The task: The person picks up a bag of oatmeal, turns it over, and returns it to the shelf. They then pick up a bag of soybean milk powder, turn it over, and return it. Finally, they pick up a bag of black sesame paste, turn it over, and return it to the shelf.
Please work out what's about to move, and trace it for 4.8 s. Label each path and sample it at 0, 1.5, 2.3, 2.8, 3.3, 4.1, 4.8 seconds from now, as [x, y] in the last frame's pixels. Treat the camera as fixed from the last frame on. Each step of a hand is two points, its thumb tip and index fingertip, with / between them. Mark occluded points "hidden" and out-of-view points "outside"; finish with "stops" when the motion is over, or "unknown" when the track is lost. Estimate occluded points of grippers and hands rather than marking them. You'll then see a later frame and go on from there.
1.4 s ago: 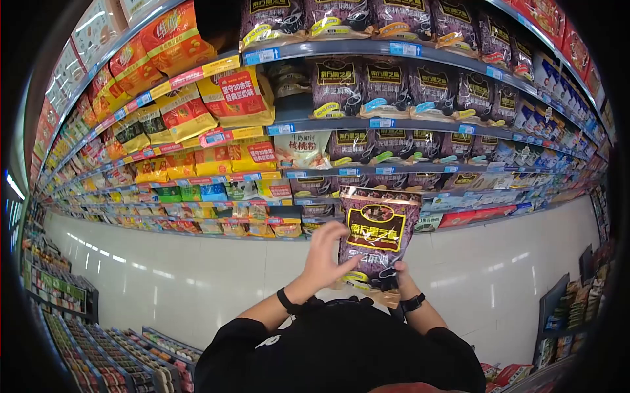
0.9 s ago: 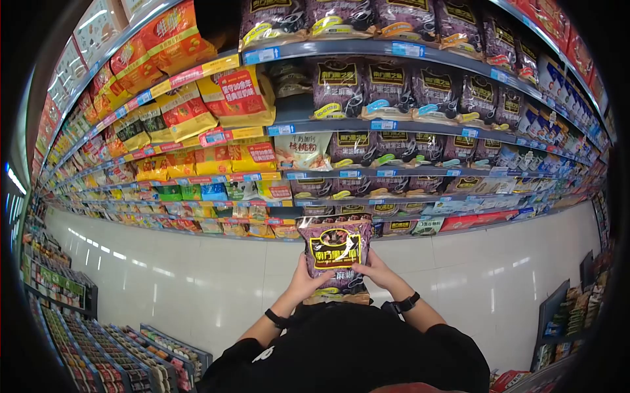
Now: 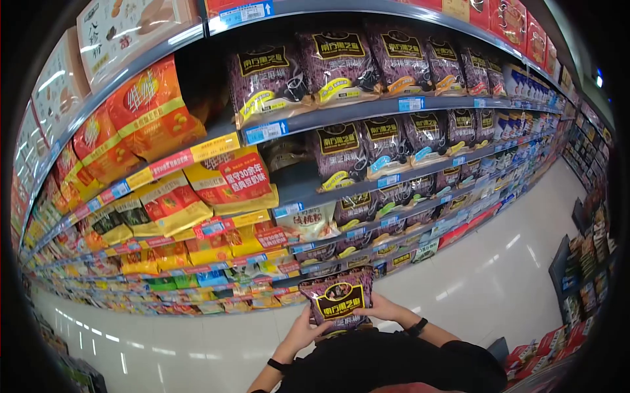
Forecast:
purple black sesame paste bag: [340, 303] [295, 155] [297, 163] stops
left hand: [331, 323]/[320, 301] [312, 171]/[306, 154] [338, 218]/[333, 200] [385, 276]/[385, 272] [439, 266]/[438, 263] [477, 234]/[476, 226] [462, 141]/[451, 130]
right hand: [353, 311]/[350, 288] [319, 164]/[324, 143] [390, 212]/[395, 194] [404, 257]/[410, 240] [456, 257]/[460, 244] [487, 230]/[485, 224] [473, 142]/[475, 135]

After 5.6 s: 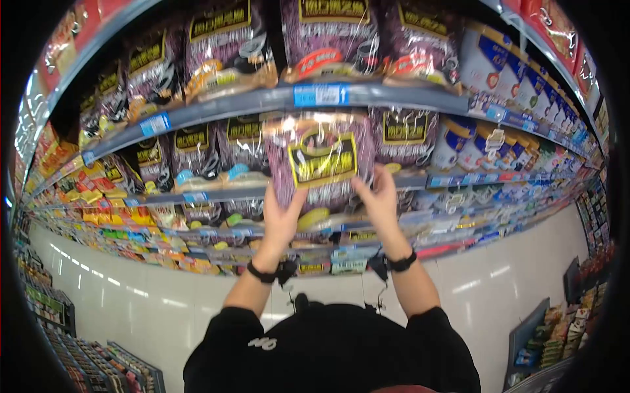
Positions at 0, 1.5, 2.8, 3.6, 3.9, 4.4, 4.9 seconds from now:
purple breakfast sesame paste bag: [322, 169] [323, 309] [363, 283] [337, 283] [331, 276] [342, 277] [339, 292]
left hand: [302, 191]/[290, 177] [296, 325]/[294, 301] [331, 310]/[324, 285] [315, 311]/[309, 290] [310, 307]/[303, 285] [334, 328]/[334, 303] [320, 305]/[315, 285]
right hand: [355, 181]/[368, 169] [353, 325]/[348, 318] [381, 300]/[366, 289] [366, 298]/[367, 280] [360, 295]/[372, 270] [361, 293]/[354, 282] [382, 291]/[359, 289]

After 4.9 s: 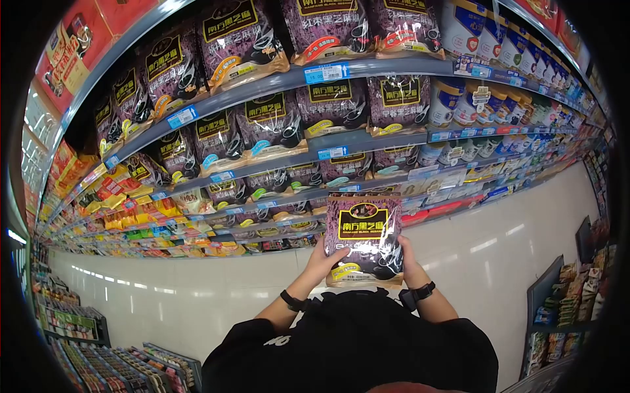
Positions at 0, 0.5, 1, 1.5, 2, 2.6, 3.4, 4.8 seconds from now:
purple breakfast sesame paste bag: [362, 239] [364, 239] [363, 234] [347, 248] [340, 209] [358, 204] [343, 116] [337, 110]
left hand: [348, 250]/[341, 235] [347, 247]/[340, 233] [346, 248]/[333, 227] [341, 257]/[344, 239] [315, 237]/[309, 222] [347, 211]/[353, 207] [335, 128]/[304, 117] [321, 29]/[288, 9]
right hand: [398, 234]/[379, 236] [404, 227]/[383, 224] [399, 228]/[379, 223] [359, 247]/[353, 234] [363, 223]/[369, 212] [365, 206]/[356, 190] [370, 116]/[384, 98] [347, 29]/[370, 9]

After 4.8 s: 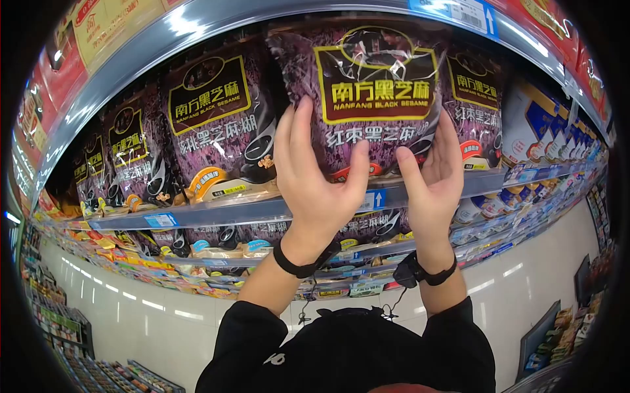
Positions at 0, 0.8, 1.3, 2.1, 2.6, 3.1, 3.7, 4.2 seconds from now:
purple red-date sesame paste bag: [366, 103] [391, 280] [381, 301] [375, 339] [344, 335] [319, 343] [322, 347] [339, 346]
left hand: [358, 145]/[306, 103] [370, 307]/[339, 296] [363, 327]/[343, 300] [362, 356]/[348, 331] [342, 352]/[327, 331] [315, 358]/[294, 332] [320, 382]/[320, 363] [322, 369]/[323, 351]
right hand: [400, 151]/[439, 111] [411, 300]/[421, 241] [388, 325]/[406, 281] [375, 351]/[390, 313] [348, 349]/[358, 322] [325, 352]/[337, 329] [330, 356]/[326, 345] [353, 353]/[344, 345]

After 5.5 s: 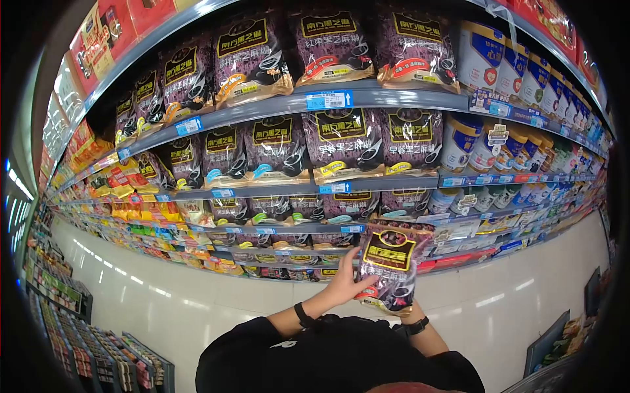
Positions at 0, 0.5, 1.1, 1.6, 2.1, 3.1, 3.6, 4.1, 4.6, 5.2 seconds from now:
purple red-date sesame paste bag: [390, 265] [367, 203] [332, 39] [321, 28] [327, 54] hidden hidden hidden hidden hidden
left hand: [374, 277]/[363, 249] [348, 228]/[325, 196] [311, 63]/[293, 33] [316, 43]/[295, 24] [314, 67]/[293, 46] [314, 279]/[314, 277] [236, 323]/[237, 321] [217, 327]/[218, 325] [194, 302]/[195, 302] [207, 262]/[209, 261]
right hand: [404, 267]/[384, 257] [385, 233]/[408, 194] [358, 62]/[375, 41] [345, 33]/[366, 13] [358, 64]/[376, 36] [341, 267]/[336, 253] [263, 287]/[265, 277] [234, 226]/[248, 216] [234, 216]/[249, 209] [234, 206]/[241, 201]

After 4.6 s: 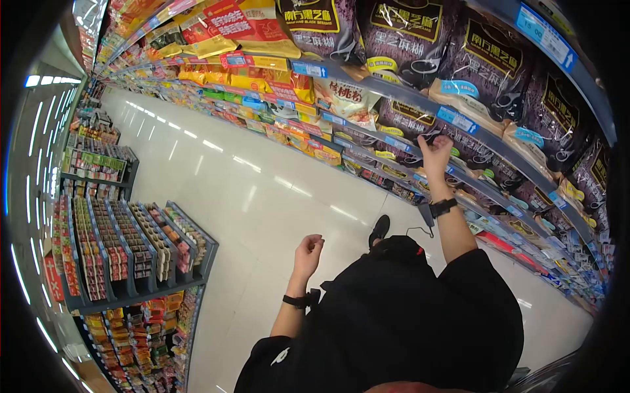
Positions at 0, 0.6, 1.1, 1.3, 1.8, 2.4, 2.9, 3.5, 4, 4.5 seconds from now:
purple black sesame paste bag: [408, 120] [407, 127] [401, 167] [386, 177] [373, 200] [376, 216] [386, 251] [406, 247] [411, 218] [410, 219]
left hand: [322, 241]/[321, 238] [364, 192]/[364, 189] [354, 169]/[370, 170] [362, 183]/[371, 174] [355, 196]/[363, 190] [348, 229]/[360, 210] [365, 263]/[375, 239] [386, 262]/[393, 244] [396, 254]/[397, 229] [361, 220]/[362, 194]
right hand: [420, 136]/[441, 134] [430, 126]/[437, 120] [426, 185]/[428, 179] [407, 197]/[417, 184] [374, 226]/[383, 218] [377, 254]/[385, 235] [395, 284]/[408, 261] [413, 274]/[423, 260] [388, 249]/[416, 222] [425, 248]/[416, 230]

